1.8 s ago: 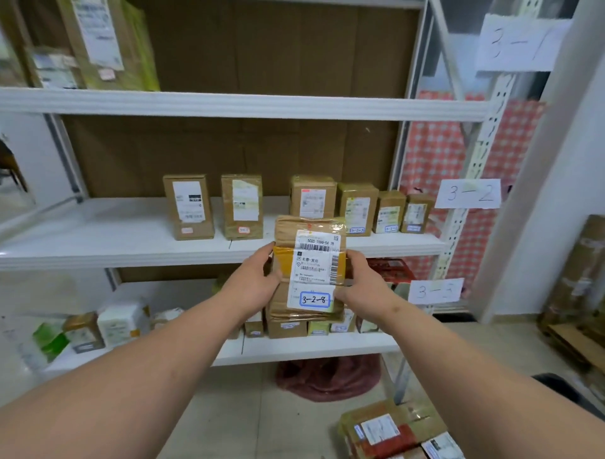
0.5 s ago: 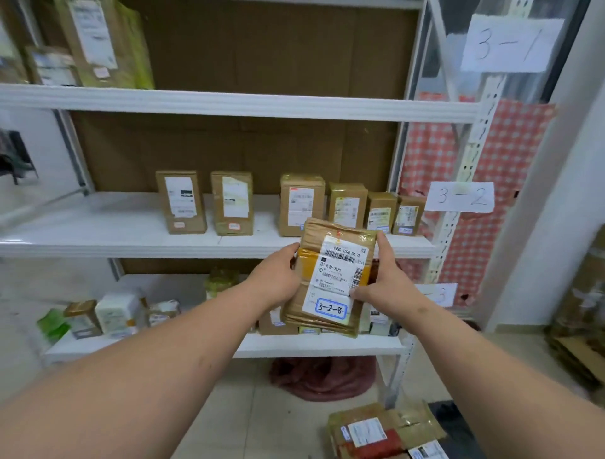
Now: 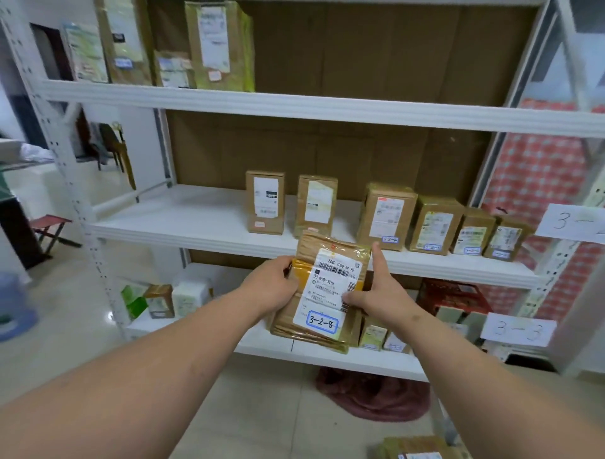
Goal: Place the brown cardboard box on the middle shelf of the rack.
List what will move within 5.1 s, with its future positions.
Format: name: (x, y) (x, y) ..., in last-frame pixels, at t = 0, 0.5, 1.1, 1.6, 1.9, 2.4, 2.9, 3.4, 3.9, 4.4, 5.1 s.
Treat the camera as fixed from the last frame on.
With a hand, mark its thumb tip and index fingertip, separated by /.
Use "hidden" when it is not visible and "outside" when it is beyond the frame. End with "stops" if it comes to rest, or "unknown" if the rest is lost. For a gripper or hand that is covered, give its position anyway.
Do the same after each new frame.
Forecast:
brown box with orange tape, labeled 3-2-8: (322, 293) (253, 284) (231, 241) (213, 220) (220, 205) (223, 209) (225, 208) stops
left hand: (304, 273)/(309, 268) (216, 264)/(222, 251) (199, 221)/(200, 212) (186, 199)/(191, 200) (196, 186)/(195, 167) (197, 189)/(203, 176) (195, 190)/(203, 173) (202, 188)/(209, 169) (205, 191)/(206, 168) (215, 202)/(216, 180) (327, 284)/(334, 264)
right hand: (345, 297)/(376, 242) (257, 283)/(284, 235) (238, 233)/(249, 202) (222, 207)/(224, 185) (224, 195)/(224, 174) (225, 188)/(222, 183) (224, 192)/(216, 181) (229, 189)/(221, 175) (230, 198)/(223, 175) (230, 203)/(231, 191) (359, 303)/(372, 294)

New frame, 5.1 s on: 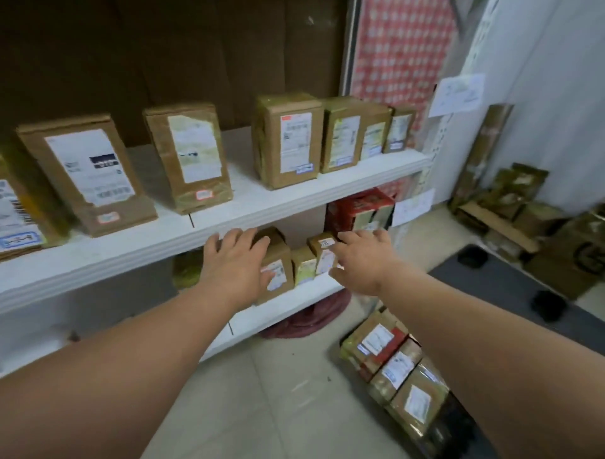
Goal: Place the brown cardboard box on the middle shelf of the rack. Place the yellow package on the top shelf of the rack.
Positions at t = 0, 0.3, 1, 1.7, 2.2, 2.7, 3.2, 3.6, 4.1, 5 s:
yellow taped package: hidden (481, 395) (481, 395) (481, 395) (481, 395) (481, 395) (481, 395) (482, 394) (497, 384) (535, 321)
left hand: (276, 263)/(269, 231) (345, 272)/(342, 241) (458, 313)/(450, 292) (480, 333)/(471, 319) (481, 332)/(477, 324) (505, 388)/(496, 375) (473, 386)/(468, 381) (470, 382)/(465, 381) (492, 369)/(492, 366) (539, 311)/(548, 311)
right hand: (326, 266)/(329, 245) (402, 286)/(407, 268) (526, 358)/(524, 347) (536, 370)/(532, 366) (521, 379)/(519, 381) (538, 428)/(535, 430) (513, 418)/(509, 415) (500, 409)/(499, 406) (523, 393)/(522, 392) (590, 344)/(577, 319)

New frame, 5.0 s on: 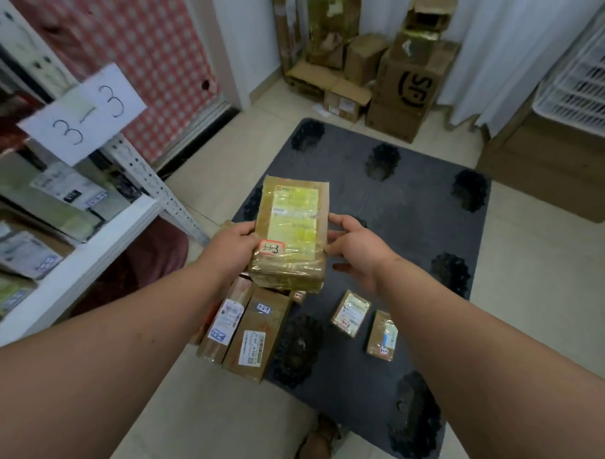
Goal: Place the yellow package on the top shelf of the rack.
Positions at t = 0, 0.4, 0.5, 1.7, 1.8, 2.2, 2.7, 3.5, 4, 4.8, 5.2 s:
yellow taped package: (291, 232) (180, 231) (131, 230) hidden hidden hidden hidden hidden hidden hidden hidden
left hand: (259, 236)/(274, 227) (88, 258)/(116, 224) (4, 268)/(44, 219) unknown
right hand: (329, 253)/(321, 216) (210, 271)/(224, 222) (164, 279)/(185, 221) unknown

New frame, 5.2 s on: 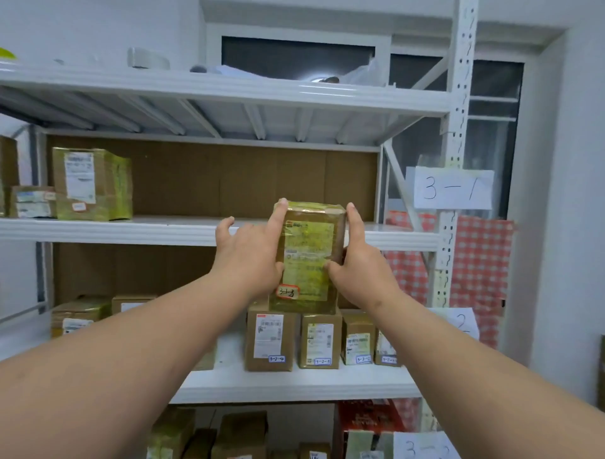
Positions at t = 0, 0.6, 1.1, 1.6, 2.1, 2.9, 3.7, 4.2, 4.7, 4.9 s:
yellow taped package: (308, 257) (324, 202) (309, 194) (310, 194) (319, 196) (318, 196) (317, 196) (317, 196) hidden hidden
left hand: (286, 255)/(282, 191) (307, 200)/(301, 137) (293, 190)/(282, 140) (295, 213)/(287, 169) (299, 221)/(308, 188) (302, 217)/(304, 193) (308, 233)/(304, 210) (325, 294)/(323, 266) (324, 443)/(327, 401) outside/(363, 458)
right hand: (327, 259)/(353, 200) (342, 212)/(363, 167) (324, 202)/(334, 175) (323, 212)/(327, 190) (332, 220)/(332, 194) (329, 221)/(330, 198) (320, 235)/(326, 216) (332, 301)/(338, 281) outside/(367, 446) outside

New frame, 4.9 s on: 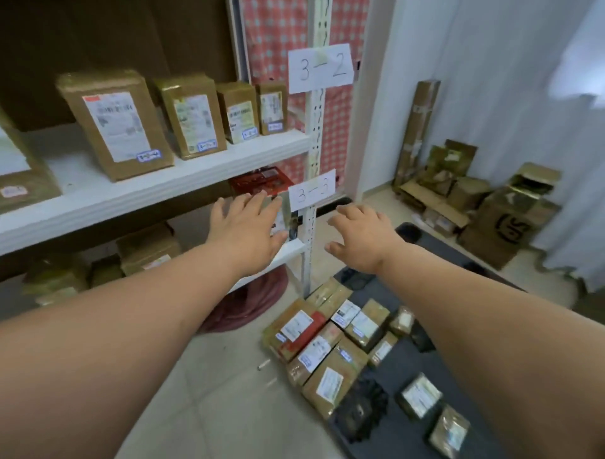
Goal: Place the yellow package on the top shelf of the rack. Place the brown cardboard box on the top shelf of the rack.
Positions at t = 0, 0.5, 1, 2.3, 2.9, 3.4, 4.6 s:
tall brown box labeled 3-1-5: (367, 323) (367, 323) (367, 323) (367, 323) (369, 319) (373, 317) (362, 287)
left hand: (287, 225)/(278, 193) (406, 286)/(395, 259) (382, 292)/(373, 273) (353, 334)/(349, 329) (352, 333)/(350, 332) (353, 325)/(356, 321) (364, 299)/(355, 295)
right hand: (323, 242)/(326, 217) (463, 307)/(464, 287) (430, 315)/(432, 303) (375, 349)/(377, 343) (361, 337)/(365, 335) (366, 334)/(373, 333) (370, 307)/(375, 294)

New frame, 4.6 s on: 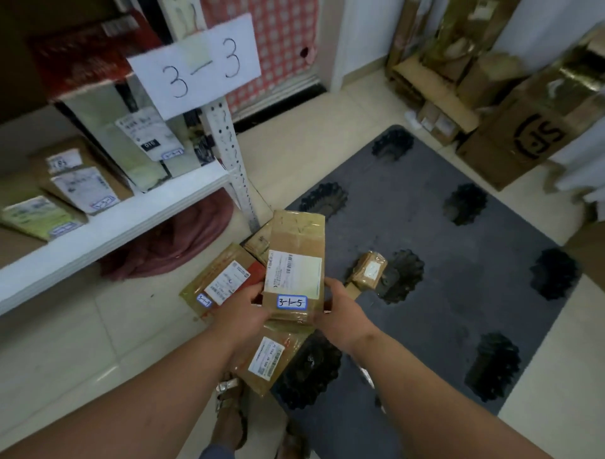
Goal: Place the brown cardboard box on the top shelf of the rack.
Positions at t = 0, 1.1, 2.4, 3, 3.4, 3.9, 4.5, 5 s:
tall brown box labeled 3-1-5: (295, 267) outside hidden hidden hidden hidden hidden hidden
left hand: (289, 299)/(281, 283) outside unknown
right hand: (301, 311)/(317, 276) outside unknown

